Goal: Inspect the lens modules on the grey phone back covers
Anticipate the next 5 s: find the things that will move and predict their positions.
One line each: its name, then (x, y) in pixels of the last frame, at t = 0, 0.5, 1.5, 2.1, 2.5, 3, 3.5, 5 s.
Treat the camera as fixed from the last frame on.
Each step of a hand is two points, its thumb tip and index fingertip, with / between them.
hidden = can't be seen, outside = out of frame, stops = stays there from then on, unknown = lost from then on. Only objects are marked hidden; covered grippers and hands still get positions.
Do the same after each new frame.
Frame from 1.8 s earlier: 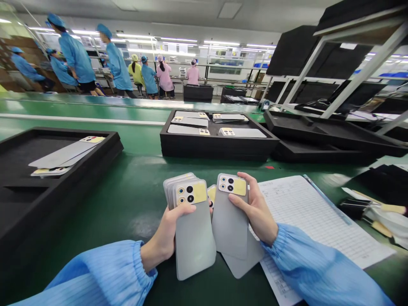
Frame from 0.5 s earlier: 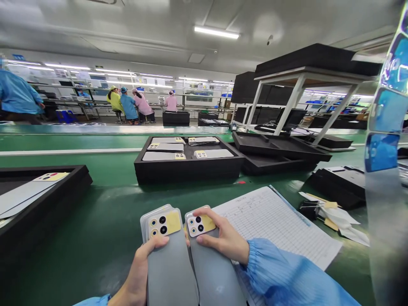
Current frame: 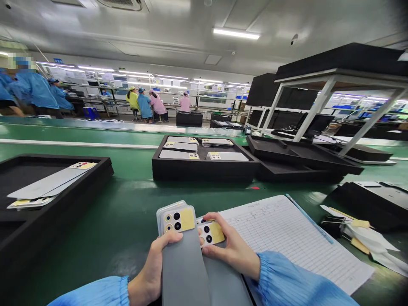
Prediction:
stack of grey phone back covers: (182, 258) (183, 261) (197, 275) (199, 281) (198, 280) (194, 278) (197, 280) (190, 274)
stack of grey phone back covers: (221, 265) (219, 271) (232, 285) (224, 265) (226, 264) (226, 260) (227, 257) (223, 240)
left hand: (183, 234)/(195, 237) (183, 237)/(195, 233) (204, 258)/(209, 244) (203, 252)/(209, 237) (188, 239)/(204, 242) (197, 244)/(206, 233) (196, 265)/(211, 247) (196, 246)/(209, 243)
right hand: (203, 253)/(204, 221) (200, 255)/(199, 223) (200, 254)/(199, 259) (214, 233)/(199, 241) (204, 248)/(199, 237) (205, 248)/(201, 246) (208, 245)/(208, 254) (225, 217)/(220, 223)

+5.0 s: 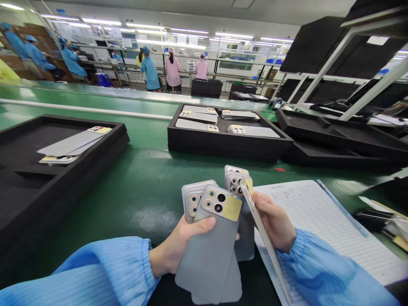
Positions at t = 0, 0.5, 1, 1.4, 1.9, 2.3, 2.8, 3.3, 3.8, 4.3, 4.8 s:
stack of grey phone back covers: (208, 242) (206, 241) (210, 241) (211, 240) (220, 255) (223, 256) (223, 257) (222, 256) (220, 253) (217, 247) (216, 244)
stack of grey phone back covers: (244, 217) (248, 223) (249, 226) (251, 221) (251, 232) (254, 236) (255, 237) (254, 239) (250, 236) (258, 216) (255, 223)
left hand: (215, 219)/(228, 218) (211, 218)/(224, 216) (217, 221)/(224, 211) (215, 218)/(224, 211) (230, 243)/(230, 215) (233, 254)/(241, 231) (233, 255)/(244, 234) (234, 256)/(244, 239) (223, 231)/(227, 212) (212, 221)/(226, 214) (212, 216)/(212, 193)
right hand: (248, 195)/(241, 200) (247, 188)/(237, 187) (240, 196)/(234, 180) (244, 197)/(234, 191) (220, 221)/(225, 211) (229, 213)/(231, 224) (236, 214)/(240, 229) (239, 206)/(236, 229) (227, 218)/(219, 207) (263, 182)/(262, 164) (250, 190)/(240, 190)

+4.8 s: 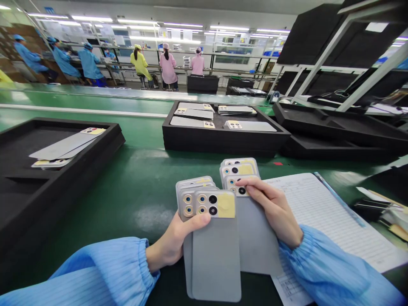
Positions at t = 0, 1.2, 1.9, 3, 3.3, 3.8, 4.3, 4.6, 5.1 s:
stack of grey phone back covers: (213, 241) (212, 254) (210, 249) (214, 242) (215, 244) (212, 243) (213, 237) (215, 238) (215, 247)
stack of grey phone back covers: (252, 218) (246, 240) (248, 238) (250, 233) (251, 238) (249, 236) (257, 210) (251, 230) (251, 247)
left hand: (209, 213)/(209, 190) (227, 234)/(226, 202) (215, 221)/(220, 201) (212, 217)/(218, 196) (207, 212)/(218, 200) (211, 215)/(217, 196) (209, 209)/(223, 205) (209, 209)/(214, 195) (209, 207)/(217, 201)
right hand: (247, 186)/(237, 186) (224, 213)/(224, 217) (224, 214)/(219, 205) (230, 211)/(227, 199) (222, 219)/(218, 205) (225, 216)/(219, 206) (257, 181)/(255, 161) (234, 200)/(223, 192) (220, 220)/(212, 201)

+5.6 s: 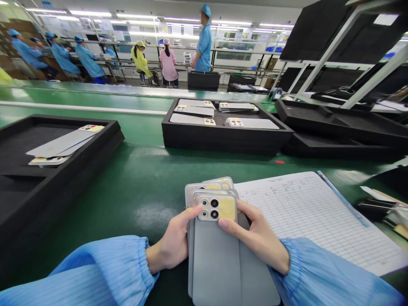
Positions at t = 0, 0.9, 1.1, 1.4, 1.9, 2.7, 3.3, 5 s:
stack of grey phone back covers: (215, 247) (211, 245) (211, 245) (214, 242) (206, 244) (212, 249) (210, 249) hidden
stack of grey phone back covers: (251, 247) (251, 219) (248, 226) (251, 244) (245, 228) (247, 216) (239, 242) (222, 226)
left hand: (204, 205)/(220, 207) (210, 210)/(226, 209) (209, 209)/(225, 209) (210, 212)/(219, 197) (210, 212)/(220, 200) (215, 219)/(223, 219) (213, 212)/(202, 217) (223, 226)/(218, 195)
right hand: (220, 218)/(212, 200) (247, 187)/(250, 160) (238, 200)/(225, 190) (238, 201)/(213, 207) (234, 204)/(227, 196) (243, 194)/(256, 161) (223, 223)/(225, 191) (220, 224)/(224, 196)

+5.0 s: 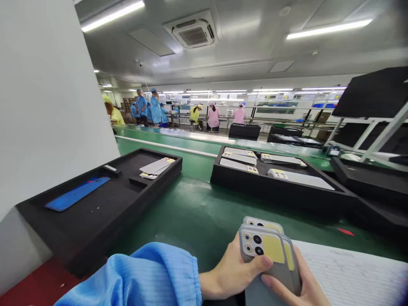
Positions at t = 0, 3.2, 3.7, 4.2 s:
stack of grey phone back covers: (269, 268) (276, 226) (279, 231) (265, 253)
right hand: (267, 265)/(270, 242) (255, 254)/(261, 229) (263, 270)/(268, 239) (249, 284)/(256, 227)

